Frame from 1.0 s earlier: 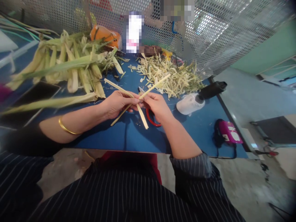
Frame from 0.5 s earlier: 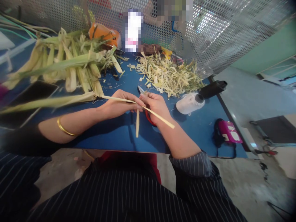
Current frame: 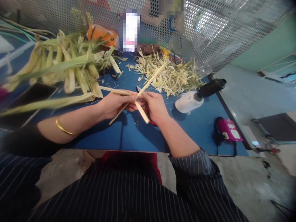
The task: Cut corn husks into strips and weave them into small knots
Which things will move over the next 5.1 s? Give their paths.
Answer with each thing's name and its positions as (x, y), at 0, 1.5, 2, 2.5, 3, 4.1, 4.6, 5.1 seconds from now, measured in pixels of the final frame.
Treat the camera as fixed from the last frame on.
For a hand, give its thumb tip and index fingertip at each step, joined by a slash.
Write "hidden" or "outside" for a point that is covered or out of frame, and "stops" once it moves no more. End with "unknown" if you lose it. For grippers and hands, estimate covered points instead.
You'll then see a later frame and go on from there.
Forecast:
woven corn husk strips: (137, 97) (132, 91) (132, 94) (129, 93) (132, 98) (135, 107) (133, 98) (130, 93)
left hand: (137, 97)/(140, 97) (135, 92)/(136, 88) (134, 95)/(136, 91) (133, 91)/(133, 90) (135, 95)/(137, 97) (140, 116)/(139, 119) (137, 92)/(139, 97) (133, 90)/(135, 93)
right hand: (139, 91)/(139, 98) (126, 105)/(130, 110) (128, 107)/(131, 113) (140, 90)/(141, 95) (147, 85)/(144, 91) (132, 100)/(136, 106) (148, 86)/(147, 96) (138, 100)/(141, 108)

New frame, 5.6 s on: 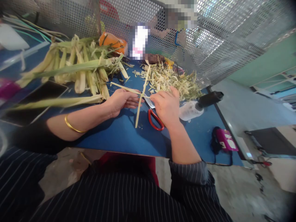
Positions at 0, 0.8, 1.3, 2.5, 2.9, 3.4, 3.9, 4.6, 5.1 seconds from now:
woven corn husk strips: (142, 95) (138, 98) (141, 99) (144, 112) (140, 102) (139, 98) (140, 99) (141, 98) (134, 93)
left hand: (140, 97)/(142, 94) (144, 97)/(145, 98) (143, 98)/(147, 97) (148, 115)/(151, 115) (142, 103)/(145, 104) (144, 103)/(148, 101) (144, 104)/(149, 102) (146, 101)/(148, 99) (141, 96)/(142, 94)
right hand: (153, 98)/(149, 100) (157, 95)/(154, 90) (141, 103)/(139, 102) (144, 101)/(146, 106) (144, 104)/(142, 106) (134, 115)/(133, 110) (134, 111)/(129, 108) (148, 101)/(147, 104) (146, 102)/(142, 97)

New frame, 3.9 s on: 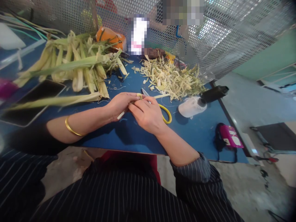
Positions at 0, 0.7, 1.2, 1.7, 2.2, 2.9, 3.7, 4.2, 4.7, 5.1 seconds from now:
woven corn husk strips: (139, 96) (139, 94) (133, 90) (139, 97) (142, 99) (138, 94) (140, 97) (141, 98) (141, 100) (143, 102)
left hand: (143, 101)/(148, 99) (145, 97)/(147, 95) (140, 93)/(141, 91) (142, 102)/(145, 99) (146, 105)/(145, 104) (142, 98)/(136, 92) (143, 101)/(138, 96) (144, 100)/(139, 97) (145, 102)/(139, 99) (145, 105)/(143, 103)
right hand: (132, 109)/(128, 105) (147, 97)/(146, 101) (146, 98)/(141, 93) (144, 99)/(143, 100) (146, 99)/(148, 103) (147, 97)/(145, 96) (146, 101)/(148, 106) (147, 103)/(150, 108) (146, 103)/(148, 108) (143, 96)/(147, 101)

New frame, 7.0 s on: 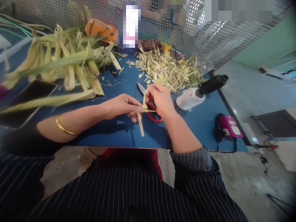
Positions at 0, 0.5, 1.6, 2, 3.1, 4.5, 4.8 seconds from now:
woven corn husk strips: (143, 108) (140, 105) (132, 89) (134, 85) (132, 87) (137, 99) (138, 103)
left hand: (146, 112)/(145, 116) (145, 108)/(143, 112) (139, 93)/(136, 96) (138, 91)/(139, 92) (137, 90)/(137, 89) (141, 98)/(141, 102) (142, 97)/(142, 105)
right hand: (147, 82)/(148, 91) (152, 77)/(149, 85) (128, 105)/(125, 105) (133, 102)/(129, 102) (137, 92)/(138, 94) (145, 85)/(146, 94) (151, 80)/(151, 85)

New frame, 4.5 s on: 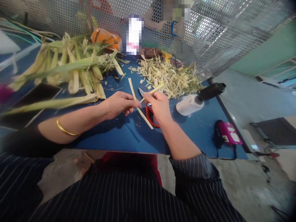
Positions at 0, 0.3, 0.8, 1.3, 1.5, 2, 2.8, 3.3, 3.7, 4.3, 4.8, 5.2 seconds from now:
woven corn husk strips: (138, 104) (139, 108) (141, 111) (136, 90) (136, 89) (135, 90) (132, 92) (138, 104) (135, 89) (135, 93) (140, 89) (134, 92)
left hand: (143, 103)/(142, 107) (143, 102)/(143, 110) (144, 113)/(139, 119) (139, 94)/(141, 91) (139, 93)/(140, 92) (137, 93)/(138, 90) (136, 91)/(136, 94) (142, 103)/(139, 109) (137, 91)/(138, 89) (139, 96)/(138, 92) (131, 82)/(138, 89) (137, 94)/(139, 92)
right hand: (146, 91)/(147, 99) (153, 86)/(152, 91) (139, 97)/(144, 103) (150, 90)/(149, 98) (132, 102)/(134, 106) (131, 106)/(134, 112) (138, 97)/(138, 107) (146, 91)/(144, 96) (161, 85)/(158, 86) (135, 101)/(135, 105) (146, 97)/(146, 102) (142, 99)/(143, 104)

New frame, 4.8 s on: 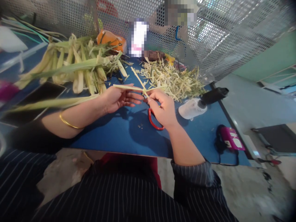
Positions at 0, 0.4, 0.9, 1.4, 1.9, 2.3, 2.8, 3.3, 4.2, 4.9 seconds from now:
woven corn husk strips: (144, 91) (138, 94) (141, 104) (143, 113) (139, 101) (139, 97) (137, 96) (140, 99) (134, 94) (141, 101)
left hand: (136, 84)/(142, 91) (141, 96)/(143, 94) (145, 105)/(144, 103) (150, 111)/(145, 116) (140, 101)/(140, 105) (142, 99)/(144, 98) (143, 99)/(143, 97) (144, 101)/(145, 98) (140, 96)/(139, 93) (146, 107)/(145, 106)
right hand: (150, 99)/(150, 105) (146, 101)/(147, 106) (146, 95)/(148, 100) (146, 98)/(148, 93) (144, 102)/(144, 105) (143, 102)/(143, 105) (137, 107)/(132, 106) (144, 101)/(143, 104) (140, 105)/(134, 103) (145, 101)/(147, 105)

